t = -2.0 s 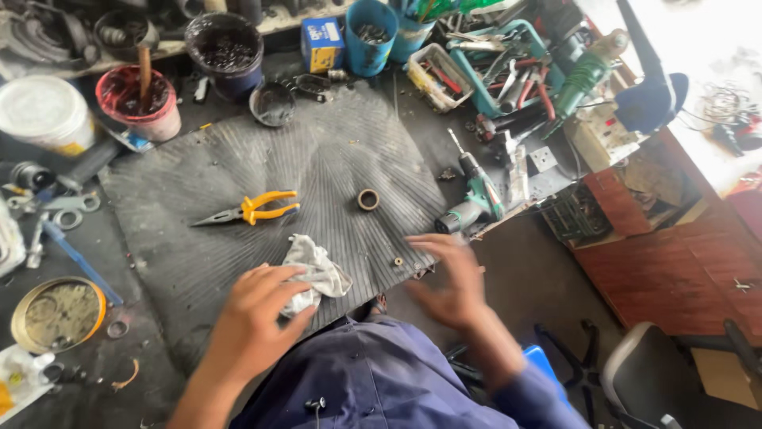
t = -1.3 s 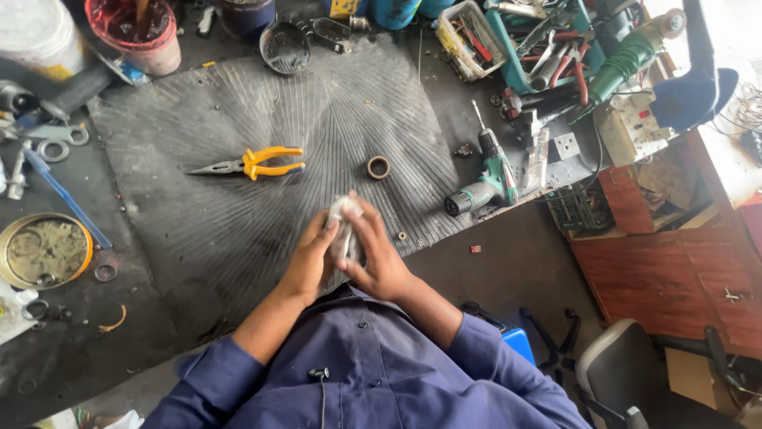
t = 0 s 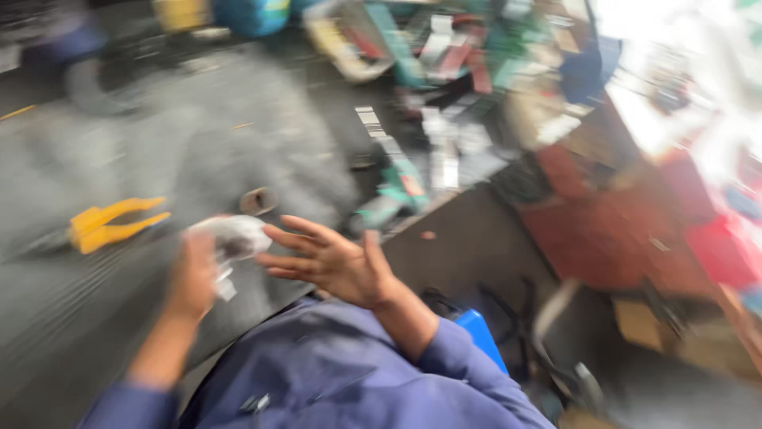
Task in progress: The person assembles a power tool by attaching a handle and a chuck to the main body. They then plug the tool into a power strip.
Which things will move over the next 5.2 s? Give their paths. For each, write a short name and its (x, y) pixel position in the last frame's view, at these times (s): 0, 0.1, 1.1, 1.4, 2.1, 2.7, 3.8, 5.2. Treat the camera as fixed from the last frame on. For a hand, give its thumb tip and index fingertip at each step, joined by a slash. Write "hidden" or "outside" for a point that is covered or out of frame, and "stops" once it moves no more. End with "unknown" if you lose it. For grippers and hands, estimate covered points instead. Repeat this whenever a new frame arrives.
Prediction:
white and grey cloth rag: (231, 242) (236, 238) (308, 245) (351, 247) (208, 244) (230, 248) stops
left hand: (209, 231)/(231, 219) (249, 246)/(258, 223) (332, 243)/(335, 229) (328, 228)/(342, 222) (228, 286)/(222, 246) (382, 276)/(388, 267) (693, 168)/(703, 194) (702, 62)/(681, 49)
right hand: (375, 229)/(290, 219) (383, 225)/(328, 194) (495, 251)/(407, 191) (391, 259)/(423, 170) (340, 270)/(342, 244) (423, 301)/(427, 278) (674, 186)/(696, 170) (723, 75)/(721, 87)

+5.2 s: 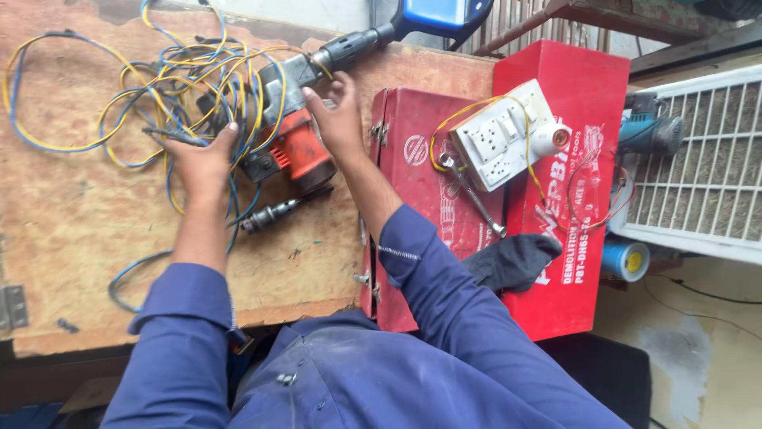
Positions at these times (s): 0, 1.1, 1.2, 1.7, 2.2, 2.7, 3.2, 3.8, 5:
orange and grey demolition hammer: (292, 119) (154, 384) outside outside outside outside outside outside outside
tangled yellow and blue cable: (190, 95) (148, 424) outside outside outside outside outside outside outside
left hand: (237, 116)/(177, 112) outside outside outside outside outside outside outside outside
right hand: (303, 83)/(333, 65) (211, 284)/(136, 280) (158, 386)/(149, 285) outside outside outside outside outside outside

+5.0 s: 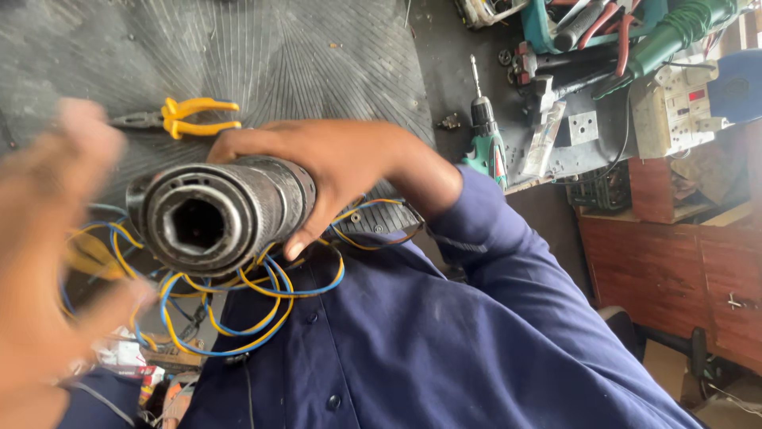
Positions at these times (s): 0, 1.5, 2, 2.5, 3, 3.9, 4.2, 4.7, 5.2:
orange and grey demolition hammer: (232, 209) (228, 208) (246, 199) (246, 194) (245, 189) (213, 174) (212, 174) (210, 165) (193, 174)
small round metal bushing: (355, 217) (369, 195) (341, 202) (324, 209) (324, 213) (327, 65) (342, 69) (428, 76) (426, 79)
left hand: (173, 280)/(115, 146) (315, 226)/(279, 156) (324, 249)/(295, 191) (327, 262)/(301, 202) (330, 270)/(305, 211) (315, 257)/(293, 198) (314, 256)/(291, 197) (307, 239)/(281, 172) (270, 219)/(227, 155)
right hand: (295, 260)/(214, 174) (367, 206)/(367, 189) (341, 221)/(329, 183) (327, 228)/(312, 186) (329, 230)/(307, 191) (311, 83)/(320, 44) (337, 74)/(327, 54) (410, 82)/(417, 55) (290, 245)/(261, 94)

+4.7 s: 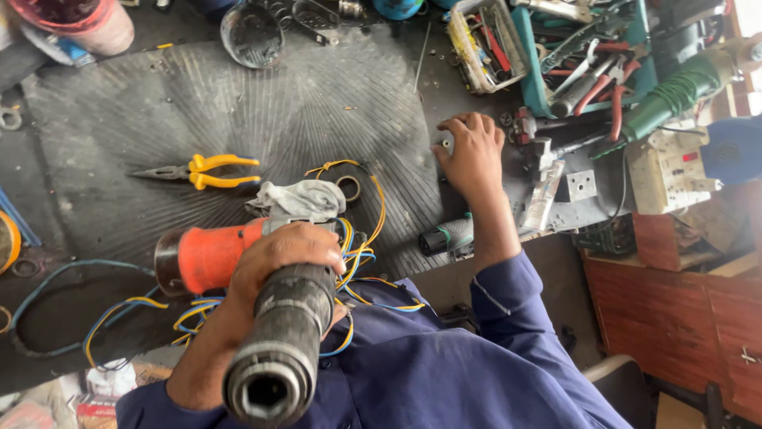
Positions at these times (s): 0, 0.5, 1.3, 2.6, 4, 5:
orange and grey demolition hammer: (268, 250) (261, 250) (299, 190) (341, 295) (345, 285) (374, 203)
tangled yellow and blue cable: (185, 316) (185, 316) (227, 281) (71, 270) (74, 259) (74, 259)
U-shaped metal bracket: (316, 18) (316, 18) hidden hidden hidden (182, 274)
left hand: (346, 314)/(331, 259) (310, 290)/(280, 237) (290, 319)/(280, 264) (144, 313)/(141, 303) (290, 56)/(271, 57) (180, 282)/(179, 273)
right hand: (430, 149)/(438, 126) (337, 327)/(321, 197) (321, 125)/(329, 78) (368, 360)/(405, 280) (375, 381)/(383, 307) (398, 118)/(422, 113)

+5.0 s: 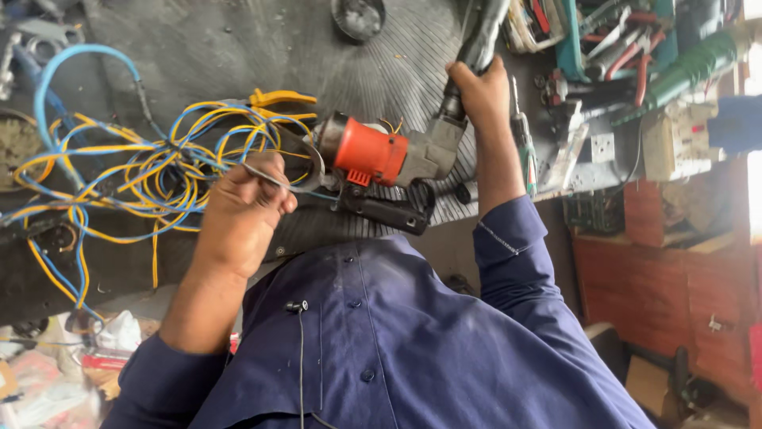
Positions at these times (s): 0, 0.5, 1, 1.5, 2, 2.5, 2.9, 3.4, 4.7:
white and grey cloth rag: hidden hidden hidden (126, 308) (307, 206) (343, 202) (360, 211) (348, 198) (303, 168)
U-shaped metal bracket: (292, 173) (332, 196) (358, 199) (378, 194) (371, 182) (361, 222) (360, 211) (355, 214) (356, 183)
left hand: (278, 187)/(275, 180) (322, 208)/(325, 203) (344, 206)/(330, 177) (155, 233)/(179, 220) (320, 226)/(306, 192) (340, 207)/(347, 193) (366, 208)/(366, 186) (340, 192)/(332, 192) (288, 162)/(284, 150)
right hand: (453, 64)/(472, 63) (394, 194)/(394, 151) (379, 222)/(387, 229) (379, 178)/(367, 185) (373, 208)/(367, 204) (352, 237)/(368, 223) (368, 212)/(359, 167) (354, 234)/(348, 177) (359, 200)/(366, 187)

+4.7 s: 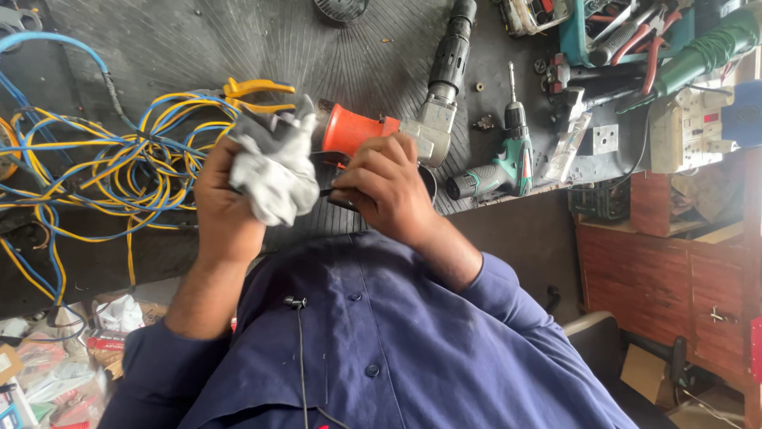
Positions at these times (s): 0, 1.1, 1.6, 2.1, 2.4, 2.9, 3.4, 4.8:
white and grey cloth rag: (274, 167) (261, 182) (224, 213) (228, 189) (254, 165) (293, 220) (301, 220) (319, 192)
U-shaped metal bracket: (336, 179) (395, 101) stops
small flat metal plate: hidden hidden hidden hidden (272, 156) (341, 128) (340, 168) (350, 180)
left hand: (259, 161)/(255, 147) (275, 220)/(268, 184) (207, 196)/(230, 185) (207, 169)/(238, 156) (233, 151)/(271, 133) (291, 205)/(286, 191) (296, 233)/(289, 218) (309, 190)/(310, 184)

